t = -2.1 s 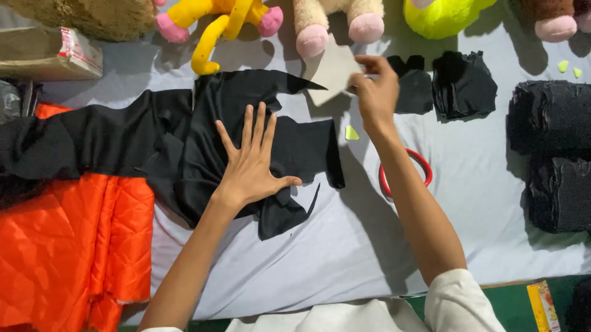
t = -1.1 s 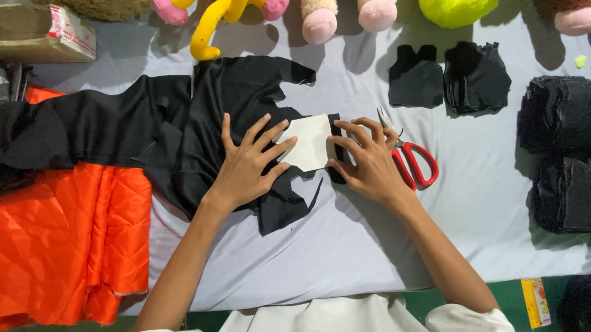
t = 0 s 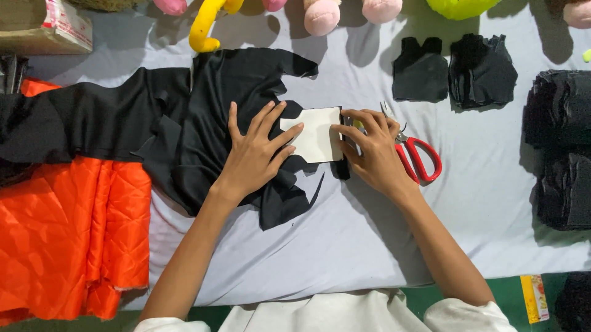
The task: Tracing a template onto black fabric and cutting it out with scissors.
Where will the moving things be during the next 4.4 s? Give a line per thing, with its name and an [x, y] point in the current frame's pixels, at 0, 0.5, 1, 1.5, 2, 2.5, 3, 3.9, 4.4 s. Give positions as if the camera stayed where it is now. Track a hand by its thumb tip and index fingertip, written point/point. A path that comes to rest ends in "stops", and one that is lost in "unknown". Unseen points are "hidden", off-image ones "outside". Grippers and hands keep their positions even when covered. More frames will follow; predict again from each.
left hand: [295, 147]/[302, 129] [294, 145]/[302, 126] [295, 145]/[303, 126] [296, 148]/[304, 127] [298, 148]/[305, 128] [299, 148]/[306, 127] [298, 147]/[307, 126] [299, 149]/[306, 128] [298, 152]/[280, 93]
right hand: [342, 142]/[330, 130] [340, 158]/[340, 141] [349, 178]/[344, 168] [342, 163]/[332, 147] [346, 162]/[335, 150] [347, 161]/[336, 150] [356, 163]/[337, 149] [341, 142]/[335, 134] [319, 120]/[319, 104]

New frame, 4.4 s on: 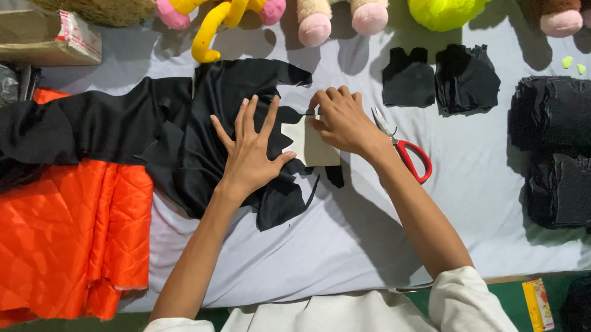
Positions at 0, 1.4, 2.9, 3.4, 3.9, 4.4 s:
white vest-shaped template: [313, 142] [319, 151] [345, 157] [356, 175] [306, 124] [345, 107]
ragged black fabric piece: [240, 127] hidden [265, 89] [265, 90] [263, 88] [268, 87]
right hand: [315, 124]/[314, 110] [339, 141]/[341, 144] [327, 168]/[315, 150] [360, 164]/[360, 156] [324, 105]/[325, 110] [365, 97]/[355, 97]

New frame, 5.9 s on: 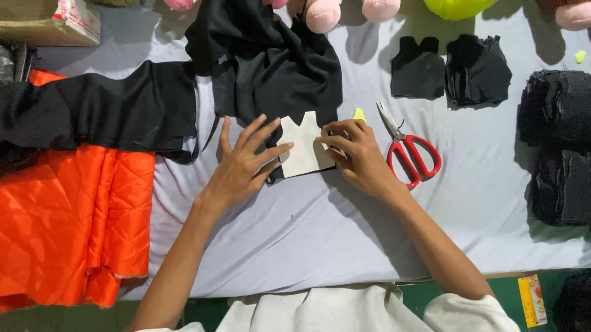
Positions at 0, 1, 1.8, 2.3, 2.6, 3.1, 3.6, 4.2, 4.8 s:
left hand: [281, 162]/[292, 146] [296, 162]/[301, 142] [291, 158]/[303, 142] [291, 158]/[303, 143] [291, 157]/[304, 143] [289, 161]/[302, 148] stops
right hand: [327, 148]/[316, 140] [330, 155]/[318, 143] [338, 158]/[318, 148] stops

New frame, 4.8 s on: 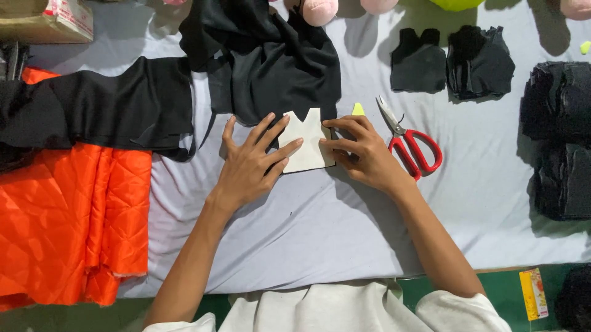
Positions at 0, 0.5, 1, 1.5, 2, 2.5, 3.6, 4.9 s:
yellow tailor's chalk: [358, 110] [358, 110] [358, 110] [358, 110] [358, 111] [334, 106] [324, 106] [323, 108]
left hand: [287, 159]/[302, 145] [286, 159]/[299, 146] [329, 188]/[320, 161] [326, 153]/[316, 132] [327, 150]/[317, 133] [328, 153]/[318, 120] [315, 152]/[317, 117] [317, 154]/[318, 122]
right hand: [335, 154]/[320, 148] [330, 153]/[320, 148] [328, 151]/[325, 151] [344, 139]/[339, 133] [357, 118]/[360, 107] [338, 109]/[336, 99] [327, 108]/[328, 105] [330, 111]/[328, 107]

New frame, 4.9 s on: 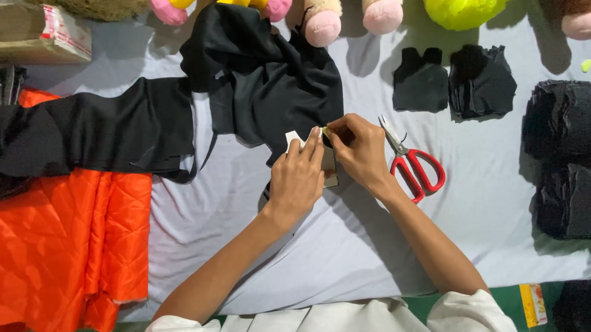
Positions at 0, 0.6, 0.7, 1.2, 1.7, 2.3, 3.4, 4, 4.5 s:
yellow tailor's chalk: [325, 130] [324, 127] [324, 129] [325, 132] [328, 140] [331, 145] [335, 147] [329, 143] [329, 142]
right hand: [332, 131]/[330, 127] [331, 129]/[329, 126] [331, 131]/[329, 129] [334, 134]/[331, 131] [336, 137]/[330, 137] [339, 139]/[332, 142] [341, 142]/[337, 146] [336, 141]/[331, 141] [334, 141]/[331, 138]

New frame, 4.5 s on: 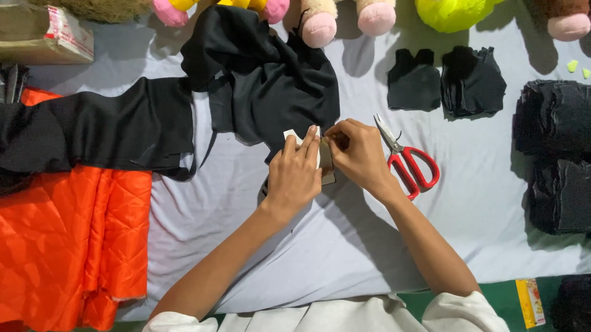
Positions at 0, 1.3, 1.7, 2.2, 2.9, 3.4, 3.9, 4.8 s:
yellow tailor's chalk: [326, 139] [322, 118] [315, 123] [315, 124] [310, 123] [322, 120] [314, 122] hidden
left hand: [316, 171]/[316, 139] [319, 169]/[318, 141] [320, 170]/[316, 148] [312, 170]/[315, 154] [315, 171]/[314, 156] [321, 170]/[316, 146] [314, 171]/[314, 151] [320, 173]/[313, 161]
right hand: [331, 139]/[328, 136] [327, 115]/[326, 110] [322, 115]/[320, 119] [321, 115]/[320, 121] [318, 115]/[316, 123] [329, 113]/[327, 118] [321, 116]/[320, 119] [314, 114]/[312, 127]

